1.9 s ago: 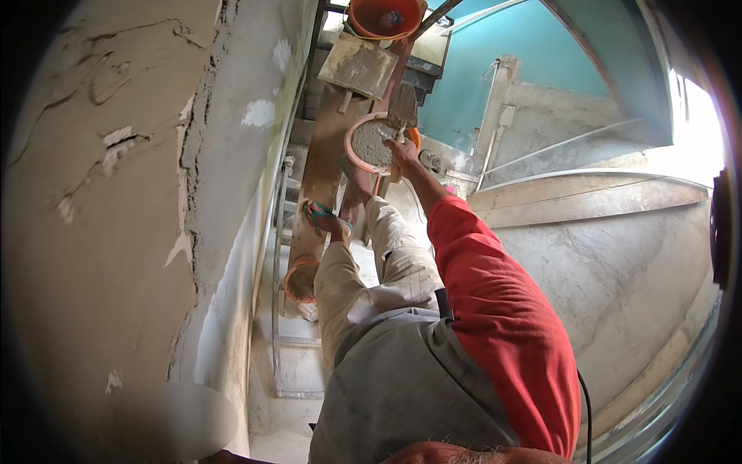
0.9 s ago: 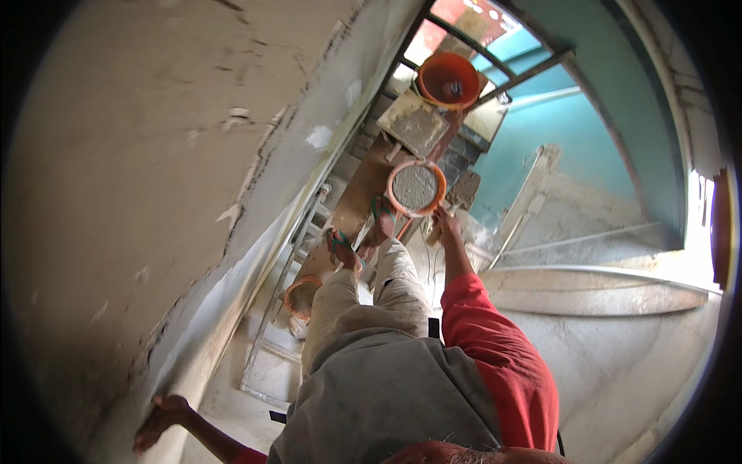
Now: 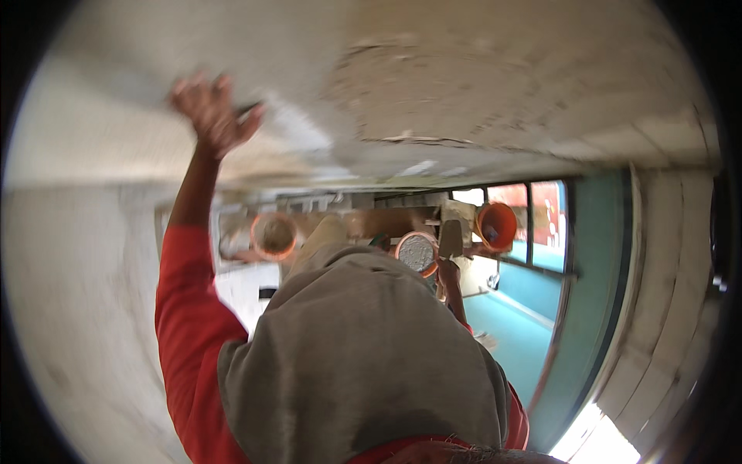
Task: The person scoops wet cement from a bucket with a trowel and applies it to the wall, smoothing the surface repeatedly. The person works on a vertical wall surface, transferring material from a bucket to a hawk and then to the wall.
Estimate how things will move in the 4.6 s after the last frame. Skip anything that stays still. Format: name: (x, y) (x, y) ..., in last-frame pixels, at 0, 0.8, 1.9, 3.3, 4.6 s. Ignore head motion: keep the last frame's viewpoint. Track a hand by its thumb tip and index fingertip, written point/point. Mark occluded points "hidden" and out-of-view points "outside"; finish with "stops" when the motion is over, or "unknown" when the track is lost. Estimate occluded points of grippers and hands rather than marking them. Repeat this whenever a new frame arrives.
small scooping trowel with wooden handle: (450, 244) (428, 241) (418, 292) (430, 234) (423, 216)
left hand: (264, 112)/(226, 77) (272, 107)/(247, 72) (265, 128)/(256, 89) (248, 241)/(250, 239) (241, 247)/(244, 244)
right hand: (437, 257)/(437, 265) (419, 263)/(426, 269) (405, 299)/(402, 308) (434, 249)/(441, 252) (429, 236)/(438, 237)

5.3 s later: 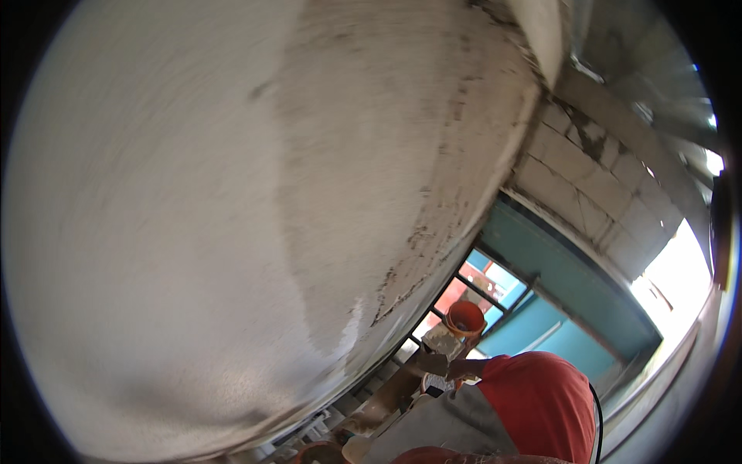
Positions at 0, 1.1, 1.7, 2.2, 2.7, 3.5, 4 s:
small scooping trowel with wooden handle: (431, 364) (483, 413) (485, 401) (449, 382) (468, 390) (462, 402) (452, 398)
flat rectangular steel finishing trowel: hidden (309, 414) (338, 404) (344, 414) (350, 409) (346, 411) (362, 409)
left hand: (312, 419)/(306, 418) (324, 426)/(310, 427) (361, 408)/(349, 405) (369, 414)/(357, 413) (373, 411)/(363, 408) (370, 416)/(357, 413) (385, 411)/(376, 407)
right hand: (431, 383)/(439, 381) (475, 427)/(474, 433) (478, 410)/(478, 416) (447, 395)/(448, 398) (460, 399)/(466, 405) (451, 405)/(454, 413) (453, 406)/(455, 408)

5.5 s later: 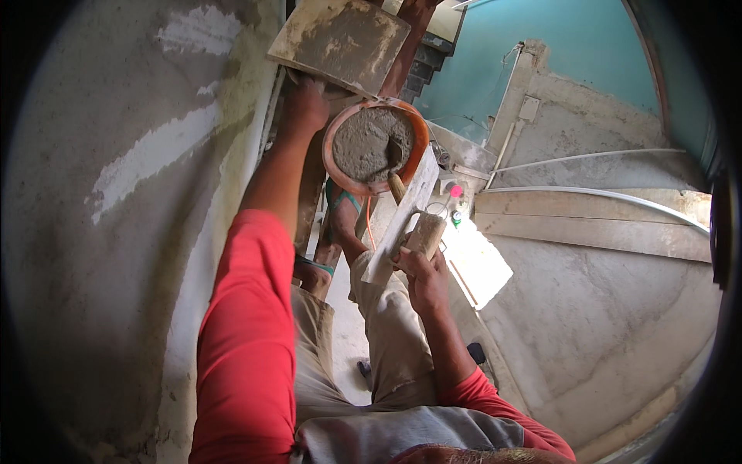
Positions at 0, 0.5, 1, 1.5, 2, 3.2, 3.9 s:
small scooping trowel with wooden handle: (395, 162) (395, 162) (395, 162) (390, 153) (403, 143) (358, 203) (348, 216)
flat rectangular steel finishing trowel: (406, 217) (385, 116) (342, 53) (305, 94) stops
square plastering hawk: (339, 44) (245, 213) (247, 268) (268, 256) (262, 248) (257, 244) (278, 224)
left hand: (327, 98)/(309, 82) (260, 281)/(240, 262) (274, 323)/(263, 308) (277, 307)/(271, 297) (271, 287)/(267, 276) (262, 280)/(257, 270) (284, 263)/(285, 246)
right hand: (408, 251)/(407, 242) (408, 129)/(392, 132) (353, 64)/(353, 70) (380, 180)/(394, 176) (417, 167)/(426, 170) (356, 215)/(357, 229) (353, 260)/(358, 255)

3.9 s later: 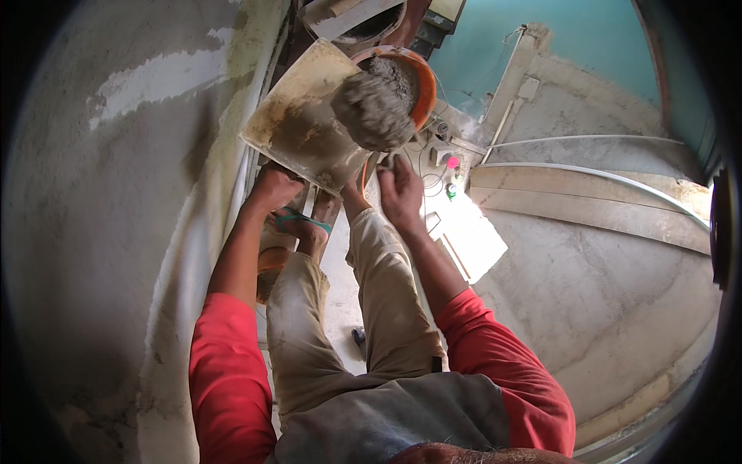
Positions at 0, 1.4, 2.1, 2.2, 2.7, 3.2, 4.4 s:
small scooping trowel with wooden handle: (378, 122) (391, 117) (380, 139) (356, 143) (403, 132) (414, 97) (414, 97)
flat rectangular steel finishing trowel: (350, 12) (350, 12) (350, 12) (350, 12) (350, 12) outside (639, 96)
square plastering hawk: (311, 116) (277, 171) (276, 163) (271, 162) (282, 163) (273, 180) (280, 190)
left hand: (298, 180)/(300, 164) (272, 233)/(263, 206) (280, 225)/(276, 202) (283, 224)/(278, 200) (279, 233)/(274, 210) (277, 253)/(269, 230) (314, 299)/(309, 276)
right hand: (382, 165)/(384, 163) (399, 116)/(408, 119) (406, 177)/(406, 174) (374, 196)/(376, 188) (402, 184)/(408, 178) outside (667, 156)/(635, 127)

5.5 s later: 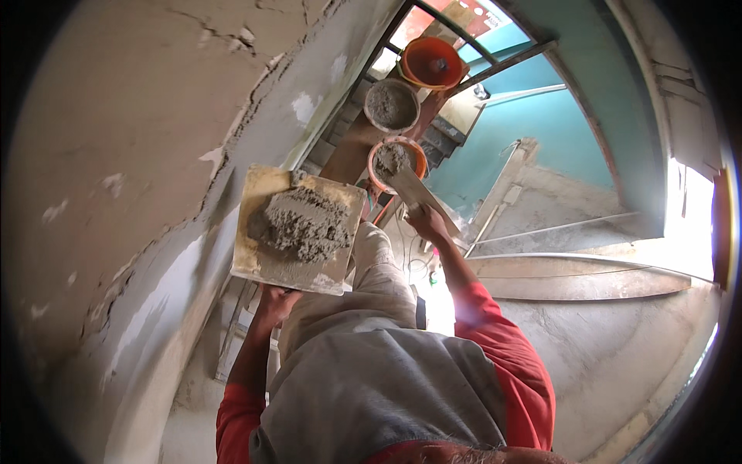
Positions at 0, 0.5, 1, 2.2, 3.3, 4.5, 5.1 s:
flat rectangular steel finishing trowel: (422, 202) (495, 277) (435, 363) (377, 345) (223, 174) (224, 417) (229, 413)
square plastering hawk: (298, 230) (307, 211) (301, 207) (244, 245) (296, 233) (262, 257) (192, 362)
left hand: (300, 293)/(301, 281) (310, 286)/(312, 272) (308, 293)/(306, 289) (287, 321)/(282, 305) (339, 274)/(335, 265) (329, 284)/(306, 272) (214, 376)/(185, 379)
right hand: (407, 215)/(419, 203) (468, 258)/(494, 237) (442, 278)/(440, 263) (394, 224)/(390, 209) (309, 139)/(280, 125) (341, 295)/(294, 257) (265, 310)/(237, 320)

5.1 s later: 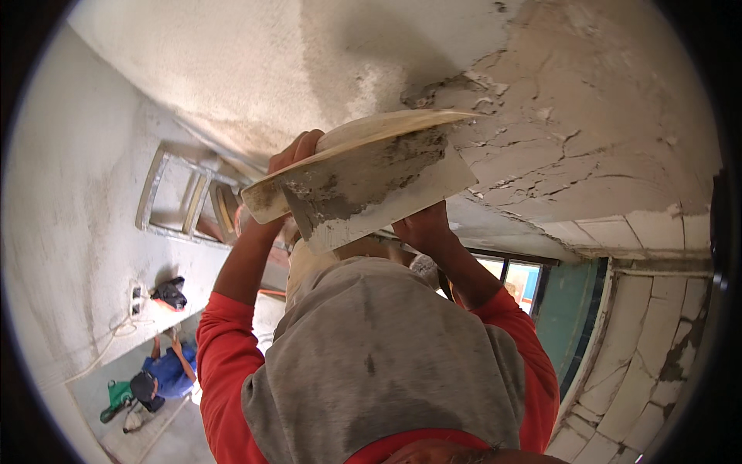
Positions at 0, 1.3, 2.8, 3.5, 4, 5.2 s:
flat rectangular steel finishing trowel: (380, 191) (445, 225) (503, 164) (451, 212) (426, 180) (422, 174)
square plastering hawk: (354, 157) (237, 209) (241, 217) (233, 227) (211, 216) (213, 182)
left hand: (330, 170)/(325, 143) (217, 256)/(217, 248) (232, 263)/(227, 248) (214, 270)/(215, 256) (183, 250)/(185, 233) (184, 207)/(187, 187)
right hand: (388, 215)/(386, 197) (441, 243)/(446, 236) (497, 202)/(507, 171) (434, 228)/(443, 215) (406, 200)/(409, 192) (411, 189)/(423, 182)

